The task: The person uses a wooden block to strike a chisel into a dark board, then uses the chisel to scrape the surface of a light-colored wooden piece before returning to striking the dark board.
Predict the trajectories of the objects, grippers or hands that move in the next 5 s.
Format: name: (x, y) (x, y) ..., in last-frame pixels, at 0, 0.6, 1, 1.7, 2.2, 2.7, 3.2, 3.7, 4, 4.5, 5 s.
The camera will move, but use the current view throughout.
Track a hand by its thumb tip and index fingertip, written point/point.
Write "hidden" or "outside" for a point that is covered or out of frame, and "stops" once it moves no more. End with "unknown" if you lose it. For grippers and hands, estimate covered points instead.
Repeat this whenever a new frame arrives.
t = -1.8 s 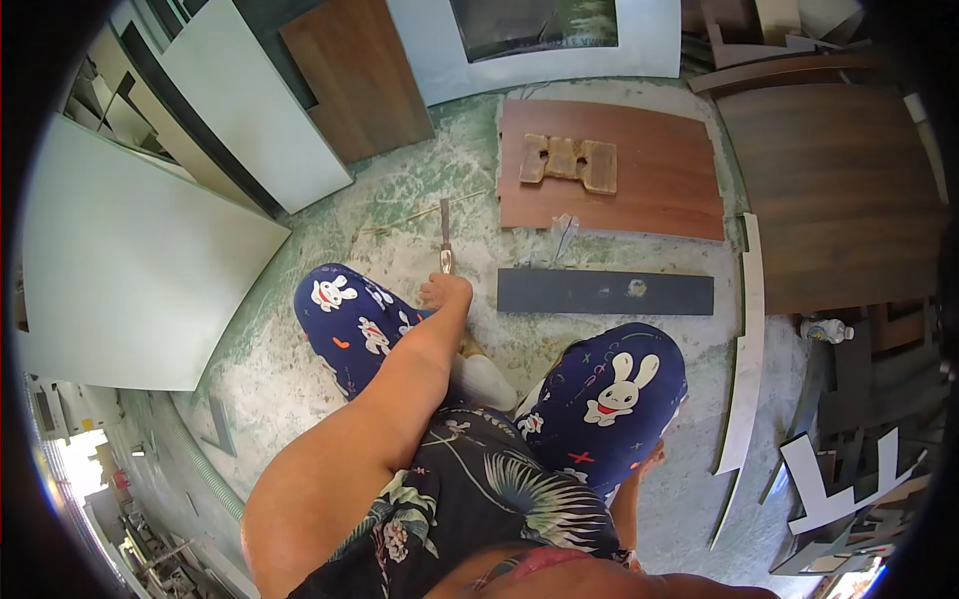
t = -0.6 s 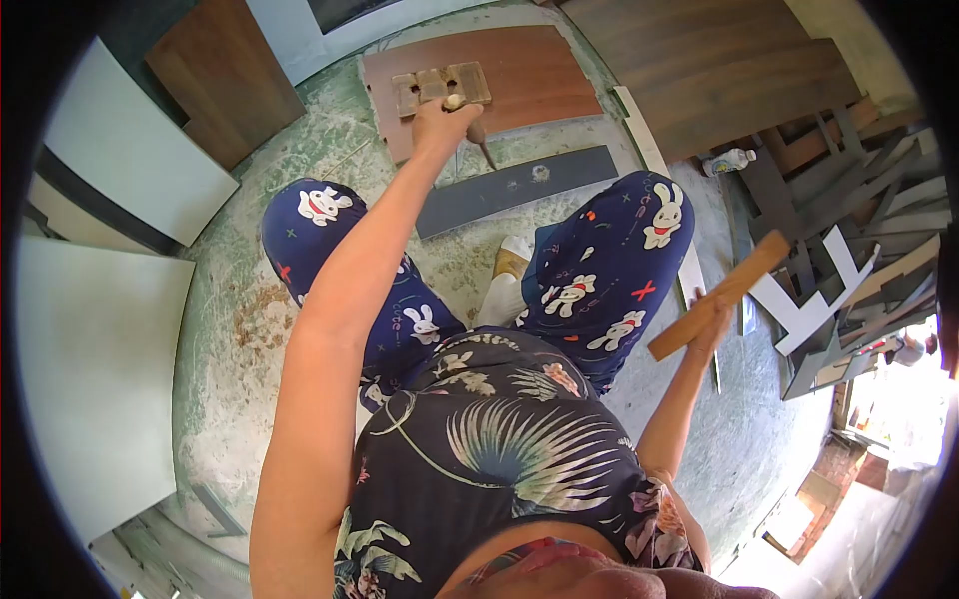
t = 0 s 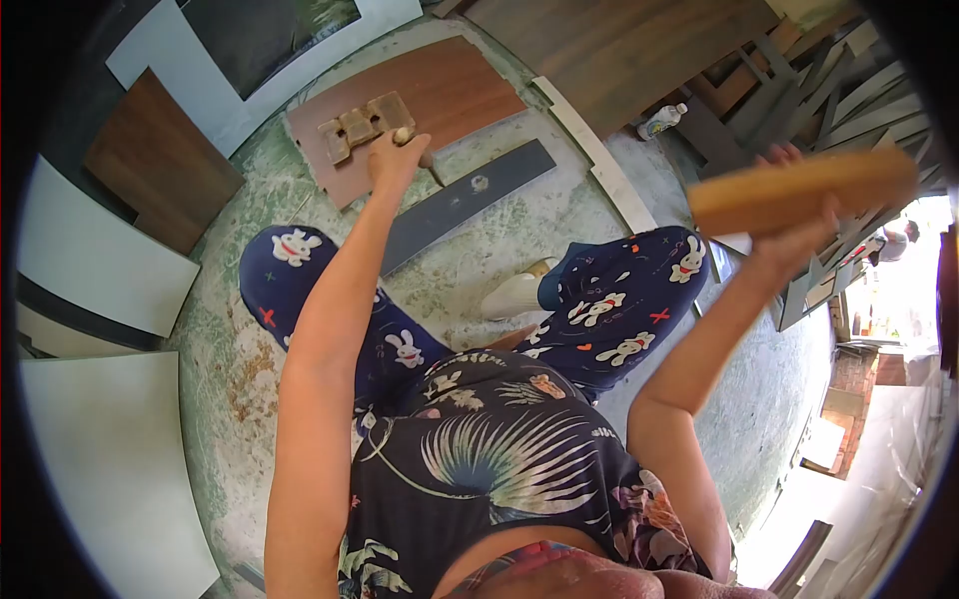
wooden-handled chisel: (421, 156) (403, 147) (410, 141) (390, 147) (374, 147) (389, 172) (405, 194) (416, 190) (409, 190) (417, 185) (418, 185)
long wooden block: (799, 192) (566, 173) (562, 185) (499, 165) (435, 101) (481, 136) (502, 137) (468, 176) (449, 206) (472, 181) (472, 179)
left hand: (428, 138)/(413, 139) (402, 132)/(393, 137) (411, 129)/(402, 131) (394, 126)/(379, 128) (374, 128)/(365, 128) (397, 157)/(384, 158) (410, 181)/(398, 183) (431, 190)/(420, 177) stops
right hand: (830, 196)/(797, 153) (559, 157)/(562, 165) (553, 171)/(555, 181) (487, 160)/(501, 150) (416, 124)/(449, 73) (471, 167)/(486, 135) (493, 170)/(504, 139) (467, 200)/(474, 172) (453, 223)/(461, 194) (470, 200)/(478, 177) (470, 203)/(480, 175)

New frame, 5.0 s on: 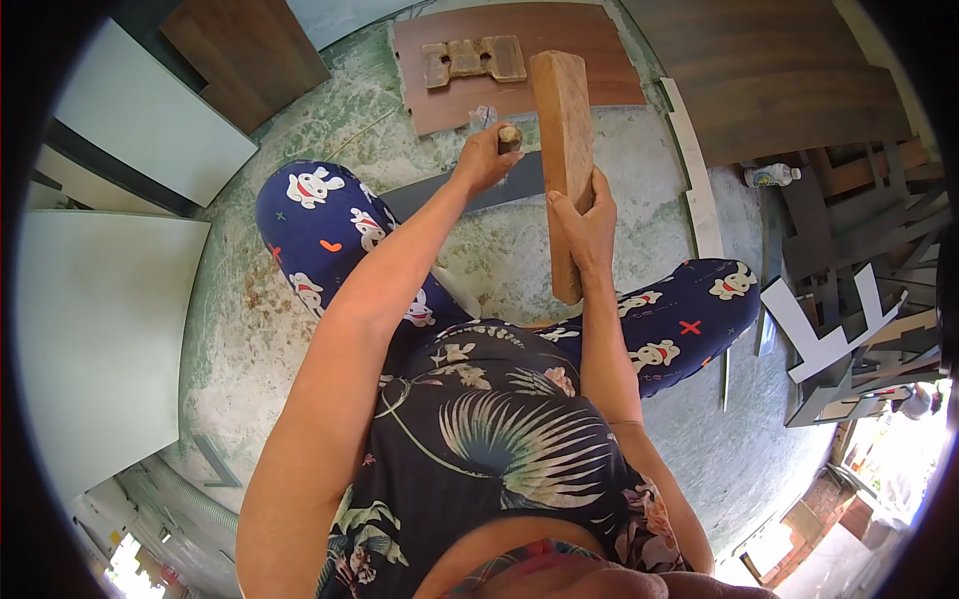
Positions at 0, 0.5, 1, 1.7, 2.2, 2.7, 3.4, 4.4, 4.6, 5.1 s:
wooden-handled chisel: (506, 148) (502, 150) (517, 145) (536, 145) (511, 141) (498, 138) (501, 137) hidden hidden (498, 139)
long wooden block: (566, 169) (539, 178) (554, 177) (571, 185) (580, 177) (577, 171) (577, 169) (531, 160) (528, 168) (532, 157)
left hand: (519, 155)/(513, 140) (520, 155)/(514, 136) (532, 157)/(531, 134) (541, 160)/(542, 137) (531, 143)/(511, 127) (519, 133)/(499, 132) (524, 134)/(503, 134) (513, 134)/(509, 125) stops
right hand: (554, 195)/(576, 167) (533, 203)/(561, 169) (540, 202)/(574, 169) (553, 202)/(588, 180) (566, 194)/(594, 173) (563, 188)/(590, 168) (564, 187)/(591, 165) (526, 195)/(562, 146) (525, 196)/(557, 150) (526, 190)/(561, 142)

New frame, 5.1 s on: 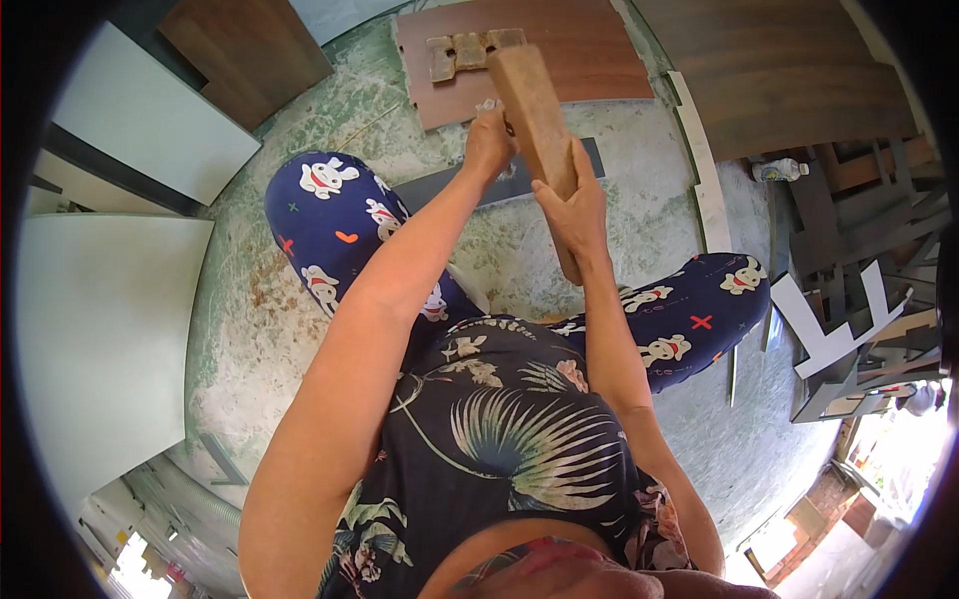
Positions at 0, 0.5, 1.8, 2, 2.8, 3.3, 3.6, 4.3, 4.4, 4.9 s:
long wooden block: (544, 153) (573, 151) (582, 147) (583, 146) (561, 151) (545, 167) (542, 168) (574, 157) (573, 157) (563, 149)
right hand: (539, 186)/(573, 137) (560, 178)/(601, 141) (567, 177)/(608, 139) (567, 176)/(608, 136) (550, 186)/(584, 143) (545, 196)/(572, 151) (542, 196)/(572, 151) (565, 187)/(599, 143) (564, 187)/(600, 143) (554, 188)/(591, 140)

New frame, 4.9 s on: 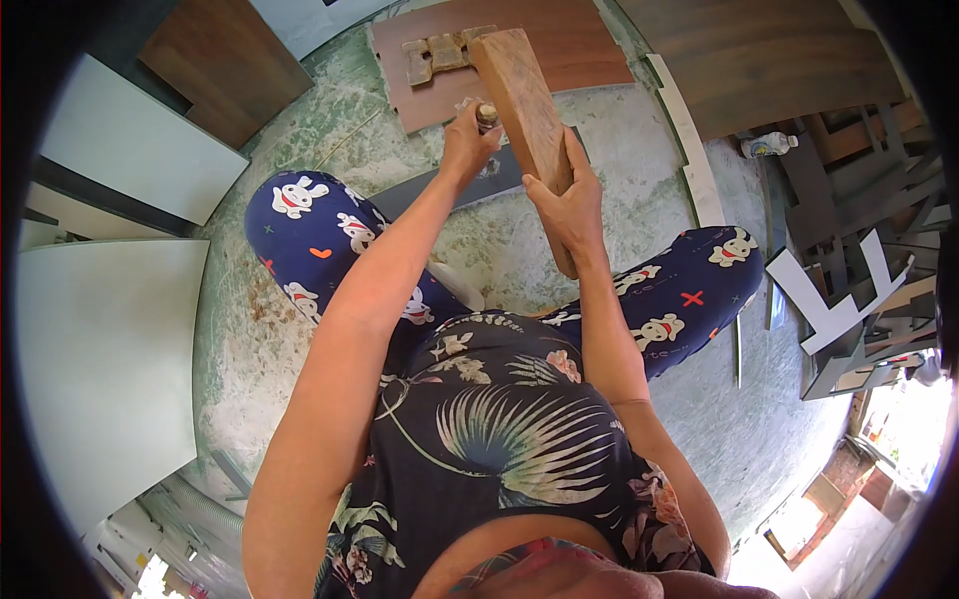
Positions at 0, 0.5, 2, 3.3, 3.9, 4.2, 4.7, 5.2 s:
long wooden block: (535, 141) (519, 145) (564, 137) (550, 152) (548, 147) (544, 144) (528, 160) (550, 147)
left hand: (503, 127)/(492, 111) (502, 128)/(493, 111) (505, 137)/(502, 122) (485, 105)/(473, 98) (499, 127)/(488, 114) (509, 138)/(505, 118) (503, 123)/(497, 106) (489, 118)/(473, 105)
right hand: (529, 180)/(564, 128) (515, 181)/(544, 132) (549, 164)/(590, 126) (541, 175)/(574, 134) (538, 178)/(576, 131) (534, 180)/(571, 128) (522, 180)/(550, 141) (540, 171)/(573, 131)

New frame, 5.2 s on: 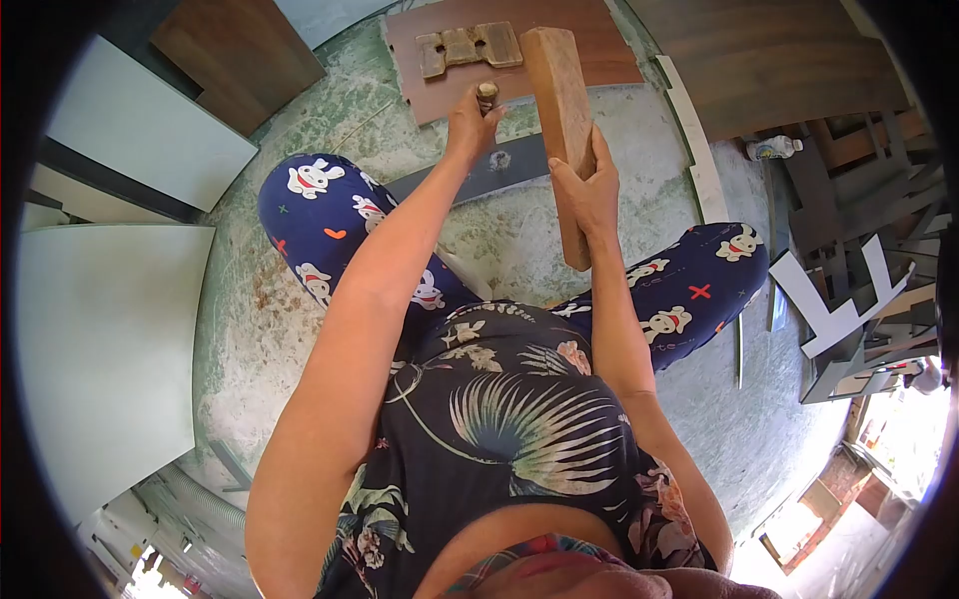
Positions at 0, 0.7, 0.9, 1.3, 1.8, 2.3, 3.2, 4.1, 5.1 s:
wooden-handled chisel: (489, 109) (502, 119) (502, 119) (505, 122) (501, 123) (489, 118) (458, 105) (211, 146) (219, 138)
long wooden block: (565, 139) (558, 138) (555, 138) (547, 138) (538, 139) (541, 145) (539, 157) (541, 175) (539, 176)
left hand: (503, 110)/(488, 98) (518, 124)/(502, 103) (519, 125)/(501, 104) (521, 128)/(505, 113) (513, 125)/(510, 104) (526, 121)/(525, 107) (465, 117)/(451, 90) (226, 135)/(199, 140) (233, 131)/(211, 134)

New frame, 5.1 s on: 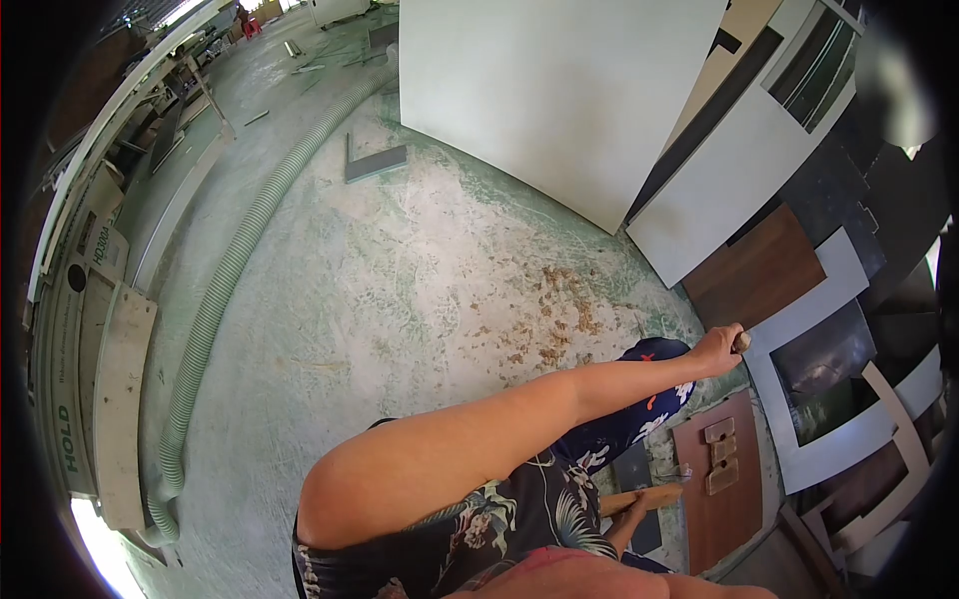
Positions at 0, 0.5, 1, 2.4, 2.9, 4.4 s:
wooden-handled chisel: (737, 344) (737, 348) (739, 350) (707, 454) (680, 466) (674, 465)
long wooden block: (638, 500) (638, 498) (636, 499) (649, 517) (670, 534) (703, 505)
left hand: (739, 356)/(740, 338) (738, 358)/(741, 340) (738, 361)/(740, 345) (712, 457)/(717, 451) (691, 473)/(691, 456) (674, 475)/(680, 468)
right hand: (641, 490)/(637, 492) (641, 490)/(637, 493) (634, 488)/(636, 491) (659, 510)/(656, 516) (677, 527)/(676, 535) (684, 513)/(710, 515)

